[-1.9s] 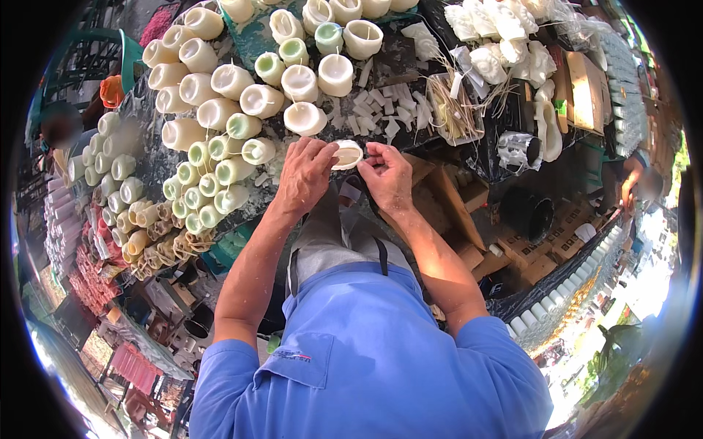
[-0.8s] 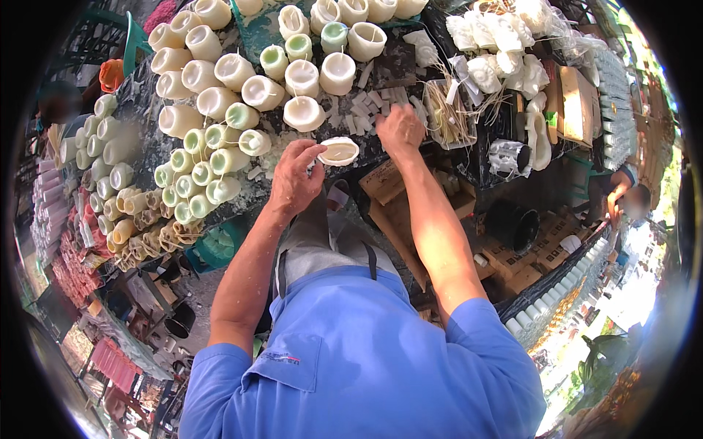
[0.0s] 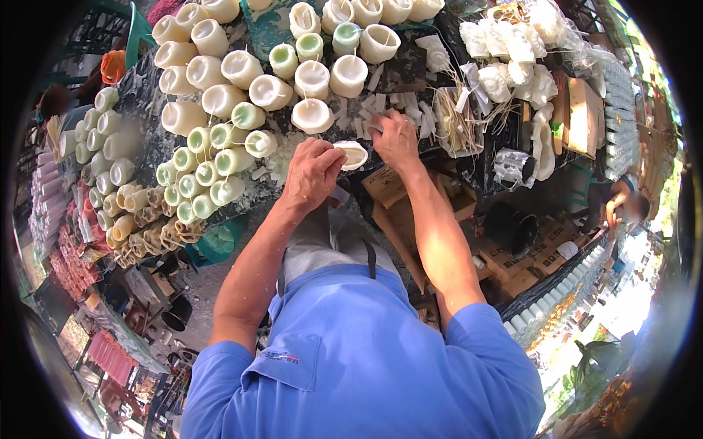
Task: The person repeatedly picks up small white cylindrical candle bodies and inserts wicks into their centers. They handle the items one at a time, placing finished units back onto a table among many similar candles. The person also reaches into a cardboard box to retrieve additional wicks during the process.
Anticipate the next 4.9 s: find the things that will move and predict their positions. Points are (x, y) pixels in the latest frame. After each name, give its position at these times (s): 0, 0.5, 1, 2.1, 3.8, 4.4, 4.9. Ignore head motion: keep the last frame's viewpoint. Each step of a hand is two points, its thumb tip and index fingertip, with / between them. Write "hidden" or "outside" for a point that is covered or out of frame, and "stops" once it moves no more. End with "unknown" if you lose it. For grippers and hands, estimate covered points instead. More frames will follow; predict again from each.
white oval candle mold: (350, 156) (350, 154) (347, 155) (349, 156) (261, 8) (265, 33) (270, 36)
left hand: (342, 160)/(341, 153) (339, 156)/(340, 150) (338, 154)/(339, 147) (342, 153)/(341, 147) outside (278, 18)/(287, 24) (283, 25)/(292, 28)
right hand: (370, 127)/(374, 124) (364, 124)/(369, 116) (357, 163)/(355, 158) (354, 173)/(357, 164) (274, 36)/(288, 5) (277, 55)/(290, 28) (288, 51)/(301, 22)

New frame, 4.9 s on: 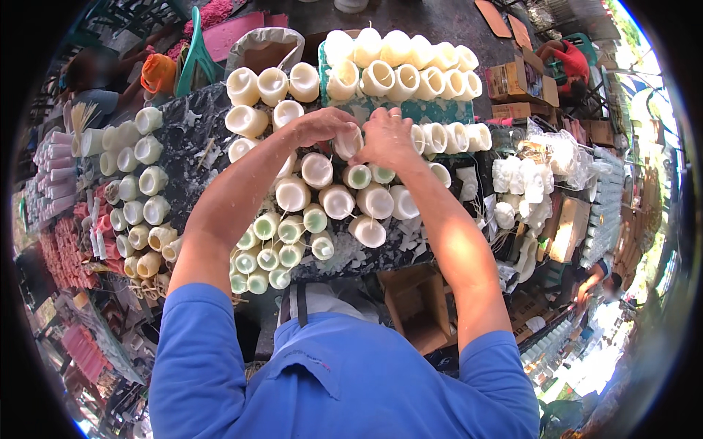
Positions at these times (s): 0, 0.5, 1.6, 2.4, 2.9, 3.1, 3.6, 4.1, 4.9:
white oval candle mold: (343, 79) (343, 79) (343, 83) (376, 239) (375, 252) (374, 254) (391, 265) stops
left hand: (355, 127)/(358, 125) (352, 126)/(360, 130) (336, 66)/(334, 60) (349, 219)/(362, 201) (365, 244)/(362, 236) (357, 249)/(351, 234) (353, 283)/(357, 269) (385, 297)/(384, 278) (382, 286)/(380, 274)
right hand: (358, 161)/(372, 130) (397, 150)/(407, 137) (393, 278)/(400, 267) (404, 268)/(410, 264) (386, 292)/(397, 288) (377, 281)/(399, 271) (384, 273)/(396, 268) (384, 268)/(391, 262) (392, 272)/(385, 264)

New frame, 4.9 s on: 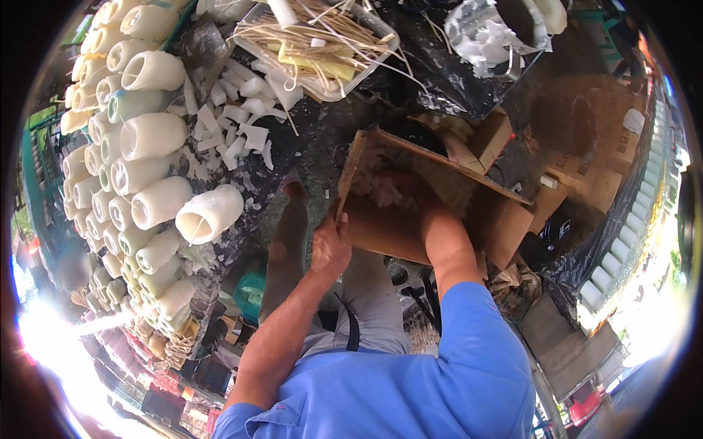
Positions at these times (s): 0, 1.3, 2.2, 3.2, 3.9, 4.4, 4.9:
open cardboard box: (431, 200) (424, 204) (410, 208) stops
handful of white wax pieces: (384, 187) (363, 185) (384, 187) (221, 118) (255, 105) (260, 135) (222, 192)
left hand: (343, 215)/(335, 198) (372, 217)/(362, 194) (374, 177)/(366, 174) (169, 138)/(167, 118) (224, 233)/(209, 216) (215, 242)/(207, 235) (208, 246)/(202, 239)

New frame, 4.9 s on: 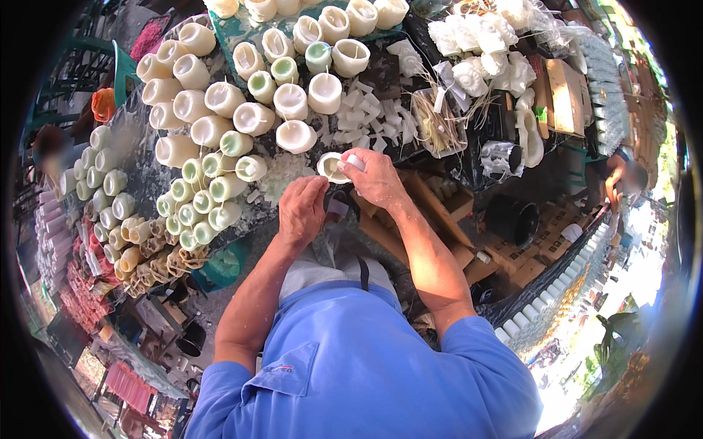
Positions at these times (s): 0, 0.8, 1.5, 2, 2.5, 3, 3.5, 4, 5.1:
small white wax piece: hidden hidden hidden (365, 146) (336, 175) hidden hidden hidden hidden
left hand: (324, 186)/(325, 180) (326, 178)/(325, 172) (325, 171)/(323, 166) (329, 163)/(327, 163) (329, 159)/(328, 159) (329, 177)/(327, 173) (323, 167)/(321, 164) (324, 171)/(323, 169) (334, 193)/(335, 187)
right hand: (339, 163)/(344, 160) (353, 178)/(350, 167) (352, 140)/(356, 128) (362, 155)/(369, 145) (341, 184)/(338, 176) (356, 155)/(360, 146) (326, 179)/(339, 174) (327, 189)/(337, 172) (359, 158)/(359, 146)

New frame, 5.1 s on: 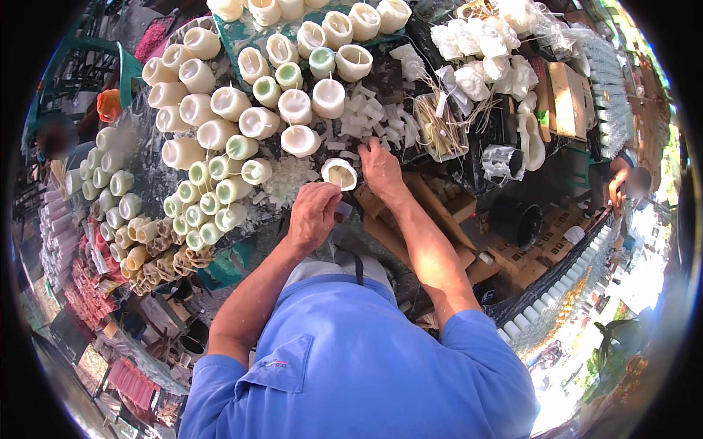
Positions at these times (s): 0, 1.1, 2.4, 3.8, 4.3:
left hand: (338, 196)/(338, 190) (335, 193)/(333, 187) (333, 193)/(330, 187) (333, 189)/(331, 183) (332, 195)/(325, 176)
right hand: (362, 161)/(362, 149) (369, 152)/(375, 143) (363, 155)/(368, 145) (354, 138)/(355, 132) (371, 156)/(375, 146)

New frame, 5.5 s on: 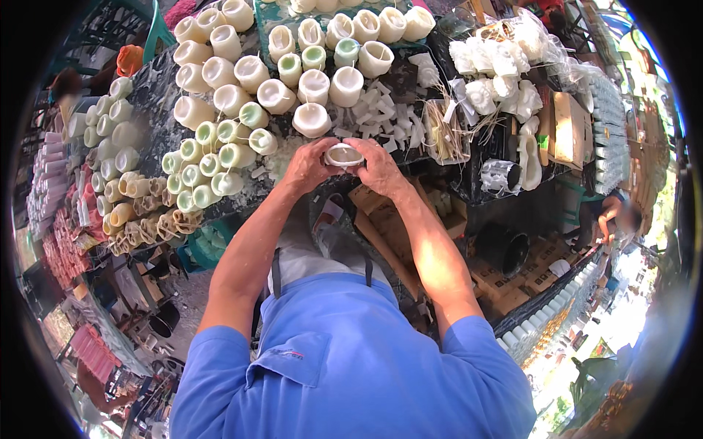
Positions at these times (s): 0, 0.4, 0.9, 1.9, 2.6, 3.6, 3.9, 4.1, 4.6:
left hand: (340, 171)/(339, 141) (300, 200)/(295, 182) (253, 304)/(244, 305) (255, 297)/(252, 300) (261, 307)/(260, 309) (238, 329)/(241, 331) (187, 334)/(190, 333) (138, 330)/(139, 332) (120, 325)/(123, 332)
right hand: (350, 168)/(345, 140) (372, 165)/(380, 157) (373, 203)/(373, 183) (349, 192)/(355, 195) (342, 193)/(345, 190) (263, 222)/(266, 219) (186, 254)/(188, 254) (121, 308)/(123, 304) (109, 308)/(111, 299)

